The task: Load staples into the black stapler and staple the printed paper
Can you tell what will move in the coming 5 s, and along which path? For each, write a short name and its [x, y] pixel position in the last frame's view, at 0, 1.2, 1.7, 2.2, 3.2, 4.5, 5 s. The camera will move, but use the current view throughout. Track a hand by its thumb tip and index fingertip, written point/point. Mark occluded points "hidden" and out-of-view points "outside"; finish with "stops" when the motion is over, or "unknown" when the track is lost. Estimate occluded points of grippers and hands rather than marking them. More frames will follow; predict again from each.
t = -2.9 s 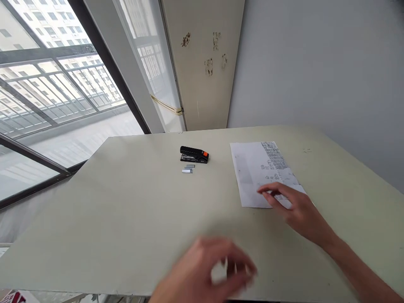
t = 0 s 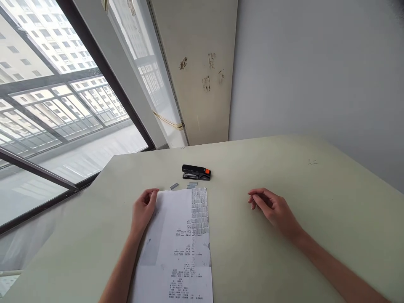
black stapler with orange button: [196, 173] [199, 170] [259, 211] [258, 214] [258, 216] stops
silver staple strip: [174, 186] [174, 186] [174, 186] [174, 186] [174, 186] [176, 181] [185, 180]
left hand: [157, 192]/[159, 194] [201, 171]/[197, 168] [260, 216]/[255, 207] [246, 224]/[241, 213] [175, 186]/[173, 183] [182, 185]/[179, 181] [183, 178]/[190, 183]
right hand: [253, 196]/[249, 199] [259, 189]/[254, 192] [272, 182]/[265, 185] [268, 185]/[259, 187] [258, 199]/[254, 205] stops

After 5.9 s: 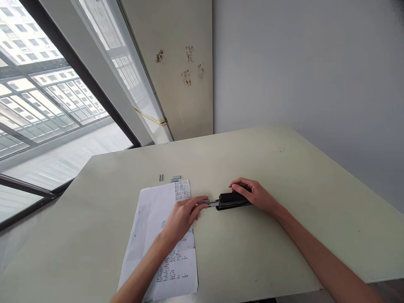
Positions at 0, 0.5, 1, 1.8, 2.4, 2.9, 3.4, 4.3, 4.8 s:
printed white paper: [162, 234] [162, 234] [162, 234] [162, 234] [179, 233] [179, 234] [180, 239] [203, 236] [204, 233]
left hand: [206, 204]/[209, 201] [206, 206]/[208, 201] [207, 205]/[207, 204] [206, 206]/[208, 208] [222, 208]/[217, 205] [217, 204]/[211, 198] [175, 197]/[169, 192] [187, 190]/[187, 185] [226, 268]/[226, 232]
right hand: [234, 186]/[231, 191] [234, 185]/[231, 190] [234, 185]/[231, 190] [232, 187]/[229, 193] [236, 180]/[232, 191] [235, 183]/[232, 193] [233, 186]/[231, 194] [232, 193]/[231, 195] [216, 185]/[213, 187]

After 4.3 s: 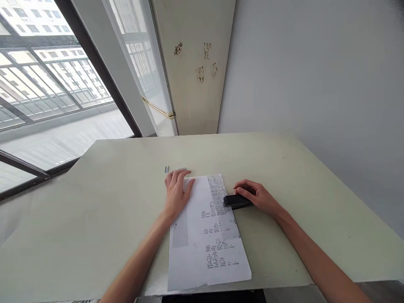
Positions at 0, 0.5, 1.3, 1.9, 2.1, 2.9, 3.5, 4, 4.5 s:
black stapler with orange button: [241, 201] [237, 203] [233, 206] [232, 206] [231, 205] [231, 207] [239, 204] [235, 205] [245, 211]
printed white paper: [205, 226] [206, 223] [210, 219] [210, 219] [210, 219] [210, 219] [210, 219] [210, 219] [187, 231]
left hand: [193, 181]/[193, 177] [226, 256]/[229, 223] [233, 250]/[230, 214] [233, 251]/[230, 216] [232, 251]/[230, 216] [234, 250]/[230, 214] [234, 249]/[230, 213] [228, 250]/[227, 218] [201, 255]/[206, 226]
right hand: [238, 188]/[235, 191] [222, 179]/[218, 181] [221, 184]/[217, 183] [221, 185]/[217, 183] [221, 184]/[217, 183] [220, 186]/[217, 184] [218, 190]/[217, 183] [225, 186]/[221, 178] [254, 202]/[247, 208]

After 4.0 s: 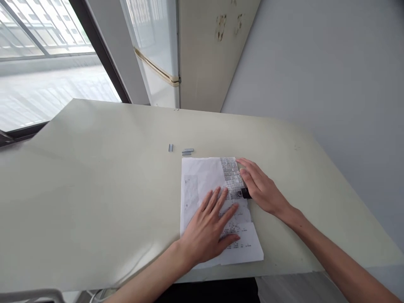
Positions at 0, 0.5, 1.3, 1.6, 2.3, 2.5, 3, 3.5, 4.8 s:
black stapler with orange button: [251, 193] [258, 199] [267, 206] [265, 206] [267, 209] [265, 207] [271, 207] [298, 201] [228, 171]
printed white paper: [216, 207] [196, 216] [191, 217] [184, 219] [184, 217] [184, 217] [186, 214] [264, 189] [284, 186]
left hand: [239, 237]/[240, 205] [212, 243]/[221, 213] [165, 211]/[164, 186] [155, 210]/[162, 189] [174, 211]/[175, 186] [172, 205]/[172, 181] [159, 229]/[164, 201] [249, 206]/[249, 182] [205, 161]/[207, 163]
right hand: [243, 171]/[235, 163] [272, 192]/[258, 196] [289, 200]/[270, 198] [283, 206]/[270, 200] [270, 213]/[267, 204] [267, 211]/[264, 203] [273, 211]/[271, 203] [307, 208]/[302, 196] [238, 168]/[230, 165]

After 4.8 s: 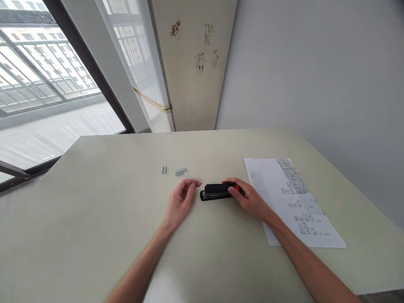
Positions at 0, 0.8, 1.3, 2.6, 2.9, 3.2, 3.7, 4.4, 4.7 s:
black stapler with orange button: [220, 191] [220, 191] [197, 208] [190, 182] [175, 177] [174, 172] stops
silver staple strip: hidden [193, 191] hidden hidden [179, 205] [180, 201] [212, 185] [253, 152] [252, 154]
left hand: [195, 184]/[199, 185] [184, 177]/[193, 181] [169, 179]/[176, 176] [169, 188]/[174, 195] [167, 187]/[178, 189] [168, 184]/[183, 179] [176, 181]/[190, 179] [176, 181]/[183, 179] [177, 180]/[184, 179]
right hand: [228, 187]/[222, 184] [221, 194]/[221, 189] [200, 198]/[197, 209] [190, 186]/[188, 179] [175, 179]/[173, 172] [189, 186]/[190, 184] [211, 189]/[209, 186] [256, 153]/[252, 151] [277, 178]/[273, 169]

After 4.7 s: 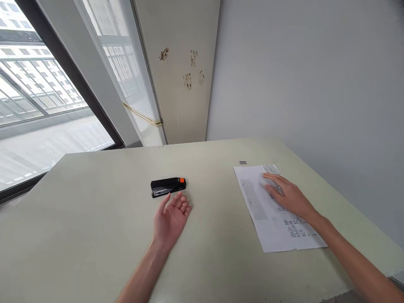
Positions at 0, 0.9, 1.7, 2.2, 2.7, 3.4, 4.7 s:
black stapler with orange button: [169, 186] [169, 186] [169, 186] [169, 186] [169, 186] [204, 197] [235, 211]
printed white paper: [273, 205] [270, 205] [222, 249] [177, 258] [160, 260] stops
left hand: [172, 195]/[179, 194] [174, 195]/[179, 192] [218, 237]/[220, 216] [170, 254]/[177, 227] [155, 257]/[152, 227] [155, 257]/[149, 225] [159, 184]/[154, 186]
right hand: [267, 185]/[262, 176] [295, 231]/[291, 208] [270, 276]/[260, 247] [244, 235]/[235, 226] [185, 199]/[175, 188] [208, 202]/[210, 195] [251, 206]/[239, 207]

